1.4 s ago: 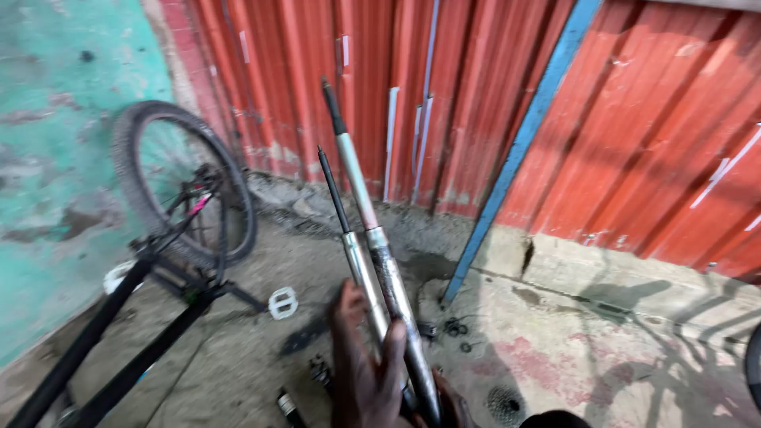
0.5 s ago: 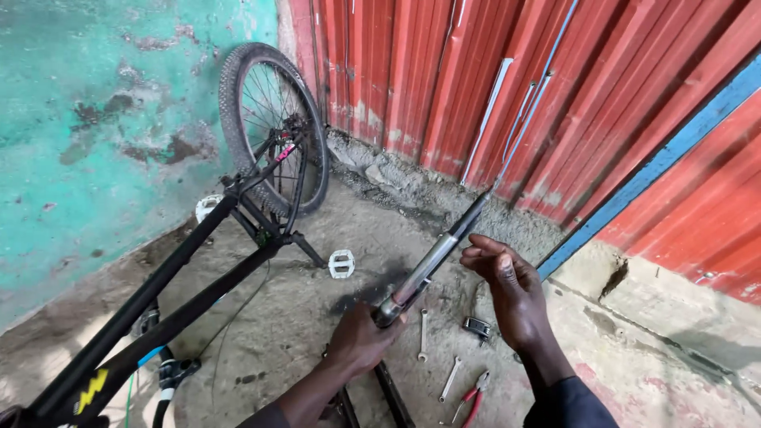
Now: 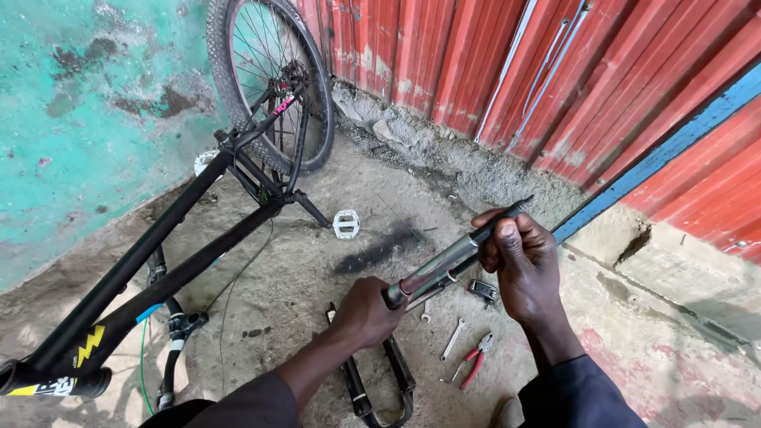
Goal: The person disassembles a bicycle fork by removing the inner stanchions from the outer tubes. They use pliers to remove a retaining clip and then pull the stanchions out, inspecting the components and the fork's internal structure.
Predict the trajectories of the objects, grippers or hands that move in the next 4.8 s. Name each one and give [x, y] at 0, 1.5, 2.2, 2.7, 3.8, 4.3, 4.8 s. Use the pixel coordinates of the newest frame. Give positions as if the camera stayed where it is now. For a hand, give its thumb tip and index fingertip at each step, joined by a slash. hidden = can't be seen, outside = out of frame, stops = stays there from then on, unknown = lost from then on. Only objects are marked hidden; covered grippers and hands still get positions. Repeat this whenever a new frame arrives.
bicycle fork upper assembly (crown, steerer and stanchions): [416, 289] [473, 303] [465, 293] [471, 315] [466, 296] [465, 300] [470, 297]
left hand: [401, 303]/[389, 320] [485, 302]/[471, 317] [579, 218]/[568, 177] [529, 230]/[519, 198] [462, 292]/[439, 307] [462, 294]/[446, 304] [470, 294]/[448, 308]
right hand: [509, 219]/[479, 219] [554, 206]/[533, 235] [486, 213]/[497, 224] [496, 200]/[486, 228] [540, 172]/[512, 219] [531, 175]/[504, 222] [536, 167]/[510, 215]

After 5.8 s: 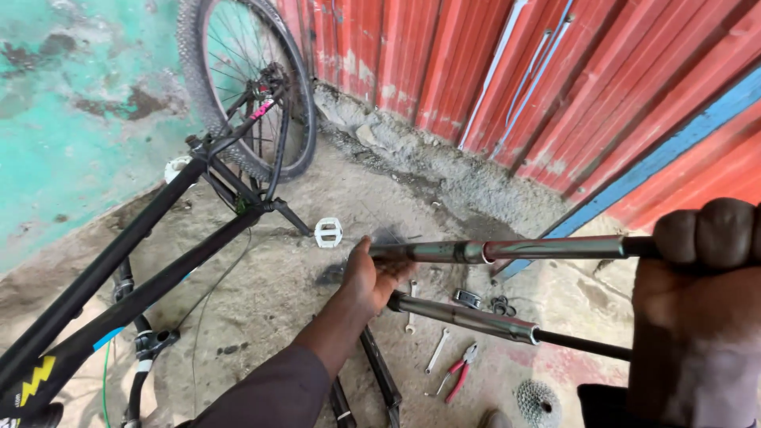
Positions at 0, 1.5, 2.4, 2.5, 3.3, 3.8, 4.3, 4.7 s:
bicycle fork upper assembly (crown, steerer and stanchions): [446, 279] [274, 240] [334, 284] [334, 286] [336, 280] [327, 274] [324, 268] [289, 267]
left hand: [363, 245]/[389, 258] [336, 189]/[326, 209] [416, 227]/[402, 231] [414, 226]/[401, 230] [427, 250]/[413, 246] [436, 255]/[439, 235] [416, 280]/[414, 268] [381, 280]/[374, 279]
right hand: outside [488, 225]/[494, 227] [351, 280]/[390, 228] [362, 276]/[394, 233] [415, 253]/[401, 240] [430, 247]/[391, 235] [397, 279]/[389, 248] [448, 292]/[449, 269]

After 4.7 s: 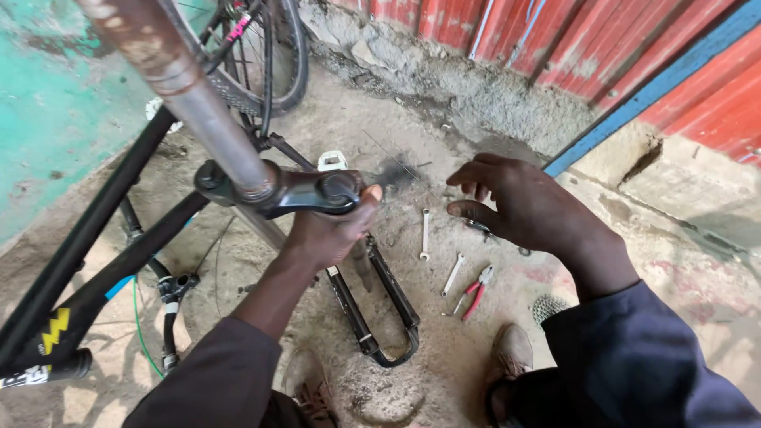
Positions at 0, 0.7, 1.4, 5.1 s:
bicycle fork upper assembly (crown, steerer and stanchions): [276, 196] [306, 224] [280, 198] [286, 232]
red-handled pliers: [476, 291] [476, 291] [474, 273] hidden
left hand: [380, 203]/[372, 202] [409, 236]/[389, 252] [379, 223]/[364, 208] [365, 258]/[346, 254]
right hand: [453, 210]/[455, 185] [465, 231]/[472, 238] [459, 297]/[472, 304] unknown

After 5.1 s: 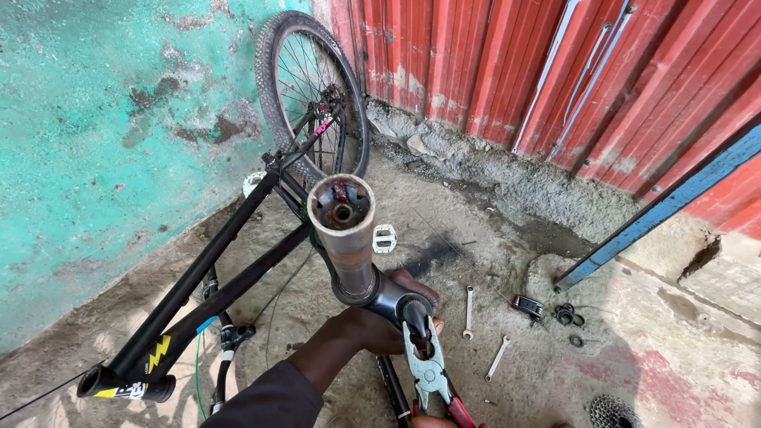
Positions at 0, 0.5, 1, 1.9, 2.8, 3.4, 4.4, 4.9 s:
bicycle fork upper assembly (crown, steerer and stanchions): [371, 295] [357, 261] [378, 245] [398, 245] [400, 259] [493, 270] [440, 306] [462, 280]
red-handled pliers: hidden [460, 359] [497, 303] [509, 284] [575, 307] [558, 277] [559, 279] hidden
left hand: [436, 325]/[420, 320] [436, 273]/[429, 287] [450, 270]/[444, 277] [453, 267]/[441, 279] [322, 218]/[329, 231] [400, 244]/[418, 241] [455, 273]/[449, 295] [463, 272]/[459, 276]

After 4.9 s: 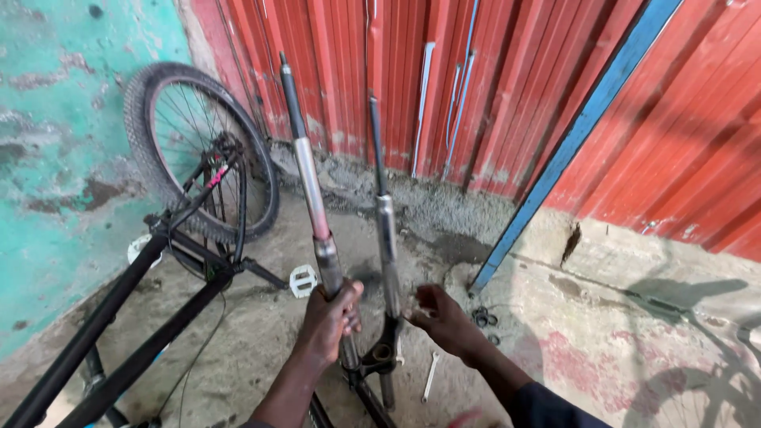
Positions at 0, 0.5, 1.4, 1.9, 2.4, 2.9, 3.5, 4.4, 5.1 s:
bicycle fork upper assembly (crown, steerer and stanchions): [357, 297] [386, 320] [379, 328] [384, 338] [374, 338] [347, 319] [370, 321] [404, 300] [405, 315]
left hand: [356, 289]/[354, 294] [379, 301]/[373, 318] [372, 317]/[362, 330] [380, 323]/[372, 332] [367, 322]/[356, 340] [418, 323]/[403, 301] [465, 305]/[450, 274] [497, 311]/[482, 257] [346, 232]/[357, 204]
right hand: [410, 316]/[417, 293] [420, 309]/[414, 300] [473, 218]/[414, 217] [434, 234]/[425, 261] [447, 246]/[412, 283] [408, 245]/[394, 270] [426, 226]/[419, 268] [478, 233]/[462, 271] [481, 228]/[435, 258]

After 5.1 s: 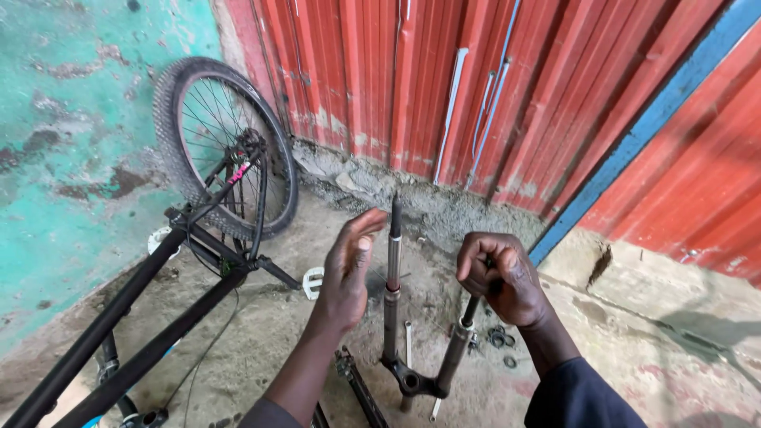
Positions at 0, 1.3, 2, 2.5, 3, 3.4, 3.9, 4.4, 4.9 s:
bicycle fork upper assembly (crown, steerer and stanchions): [423, 333] [416, 336] [412, 340] [402, 345] [400, 339] [422, 328] [425, 324] [424, 323] [425, 315]
left hand: [367, 240]/[380, 211] [406, 244]/[405, 234] [413, 251]/[412, 238] [405, 243]/[412, 247] [370, 228]/[373, 216] [397, 260]/[395, 254] [384, 253]/[397, 238] [374, 242]/[392, 221] [385, 237]/[397, 226]
right hand: [513, 248]/[459, 275] [476, 231]/[460, 250] [389, 284]/[381, 283] [385, 296]/[376, 291] [405, 291]/[397, 300] [463, 249]/[450, 250] [469, 256]/[459, 241] [470, 252]/[461, 241] [475, 234]/[462, 225]

